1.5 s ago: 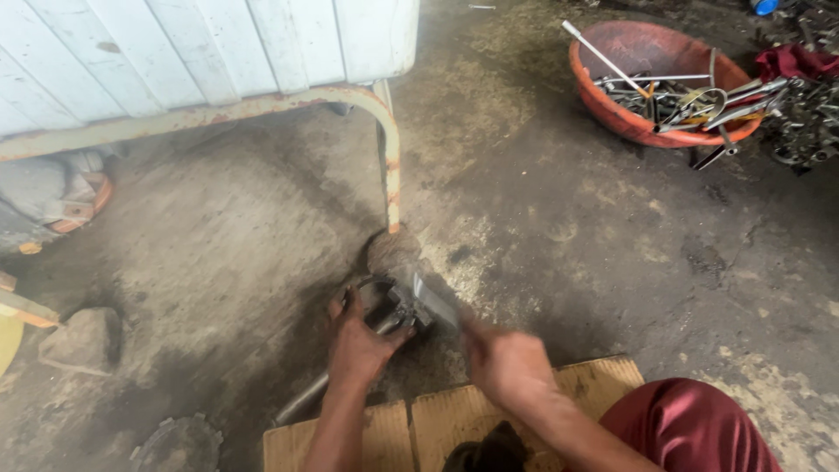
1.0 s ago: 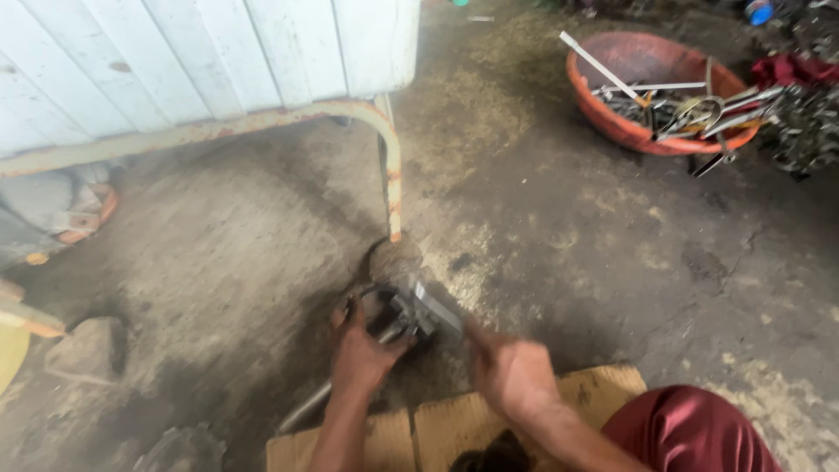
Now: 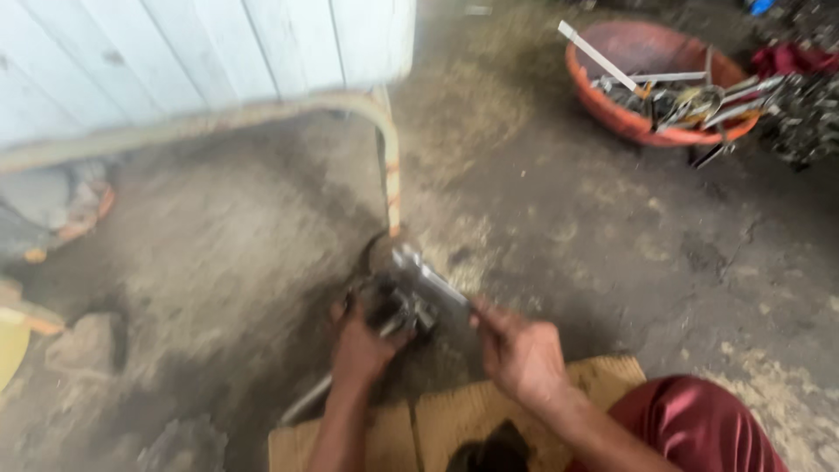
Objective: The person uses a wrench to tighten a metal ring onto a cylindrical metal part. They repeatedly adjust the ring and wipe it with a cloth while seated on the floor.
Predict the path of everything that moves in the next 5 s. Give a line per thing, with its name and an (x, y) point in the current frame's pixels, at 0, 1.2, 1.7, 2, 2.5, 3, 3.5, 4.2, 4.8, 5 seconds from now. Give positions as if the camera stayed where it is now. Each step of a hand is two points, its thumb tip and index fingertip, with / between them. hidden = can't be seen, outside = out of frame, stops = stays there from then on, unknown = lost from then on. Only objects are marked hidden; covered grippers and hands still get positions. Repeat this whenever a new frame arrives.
silver open-ended wrench: (452, 295) (459, 292) (456, 319) (464, 321) (489, 319) stops
toothed metal ring: (374, 307) (377, 308) (370, 313) (372, 316) (356, 310) (338, 325) (367, 253) (309, 96) (373, 332) (376, 349)
dark cloth rag: (490, 451) (490, 451) (490, 451) (490, 451) (490, 451) (445, 419) (402, 267) (365, 118) (437, 337) (465, 424)
left hand: (409, 337)/(350, 292) (412, 337)/(349, 291) (412, 337)/(348, 289) (414, 338)/(351, 291) (395, 327)/(330, 294) (381, 334)/(311, 310) (402, 266)/(332, 220) (348, 134)/(269, 81) (352, 287)/(352, 288) (350, 303)/(349, 301)
right hand: (476, 326)/(462, 302) (470, 322)/(473, 307) (465, 323)/(470, 312) (478, 328)/(480, 325) (463, 403)/(468, 372) (421, 435)/(426, 424) (403, 246)/(423, 226) (352, 85)/(369, 64) (422, 303)/(428, 286) (438, 365)/(450, 326)

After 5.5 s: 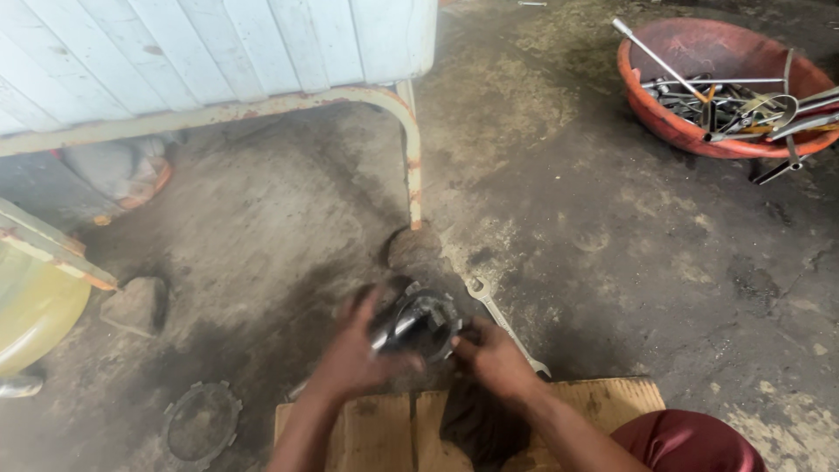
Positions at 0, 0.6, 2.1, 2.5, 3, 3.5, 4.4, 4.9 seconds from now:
silver open-ended wrench: (503, 324) (503, 324) (450, 363) (451, 359) (446, 328) (443, 334) (446, 358) (461, 332)
toothed metal ring: (423, 326) (401, 338) (387, 339) stops
left hand: (421, 359)/(380, 282) (429, 374)/(385, 296) (420, 364)/(362, 312) stops
right hand: (452, 342)/(448, 337) (457, 362)/(470, 317) (477, 367)/(481, 358) (478, 369)/(478, 358) (482, 360)/(477, 349) (479, 368)/(478, 353) (481, 375)/(477, 341) (479, 370)/(476, 324)

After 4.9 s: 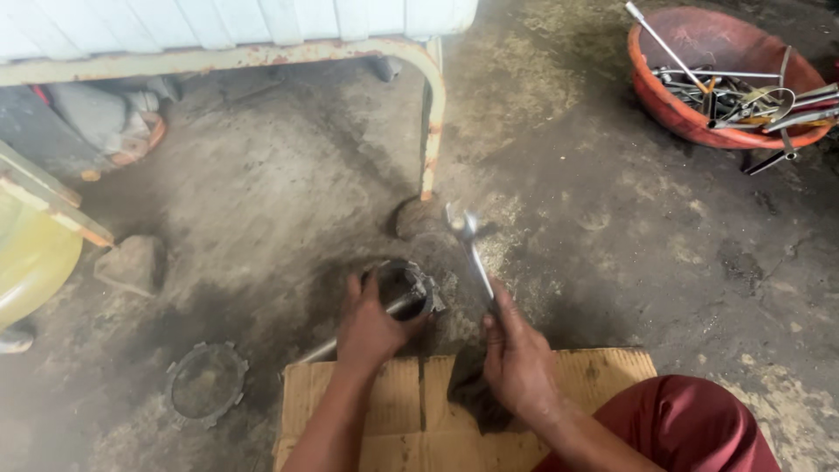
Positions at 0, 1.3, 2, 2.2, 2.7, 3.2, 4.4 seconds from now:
silver open-ended wrench: (486, 282) (454, 314) (460, 315) (461, 310) (458, 307) (458, 295) (456, 292)
left hand: (428, 319)/(371, 268) (427, 319)/(369, 267) (430, 321)/(371, 279) (432, 329)/(374, 265) (424, 342)/(385, 267) (432, 340)/(386, 266) (433, 337)/(391, 261)
right hand: (484, 329)/(484, 283) (487, 343)/(471, 291) (483, 347)/(469, 298) (483, 347)/(470, 299) (479, 338)/(470, 296) (481, 328)/(469, 293) (479, 329)/(473, 289)

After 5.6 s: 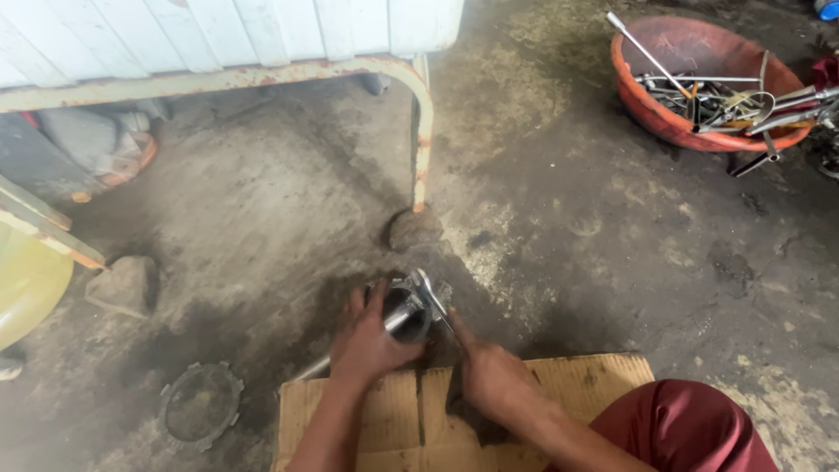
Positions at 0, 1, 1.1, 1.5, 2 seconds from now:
silver open-ended wrench: (448, 324) (468, 288) (480, 288) (472, 288) (454, 319)
right hand: (469, 347)/(465, 291) (484, 336)/(478, 291) (481, 333)/(479, 287) (482, 336)/(478, 285) (478, 347)/(466, 296)

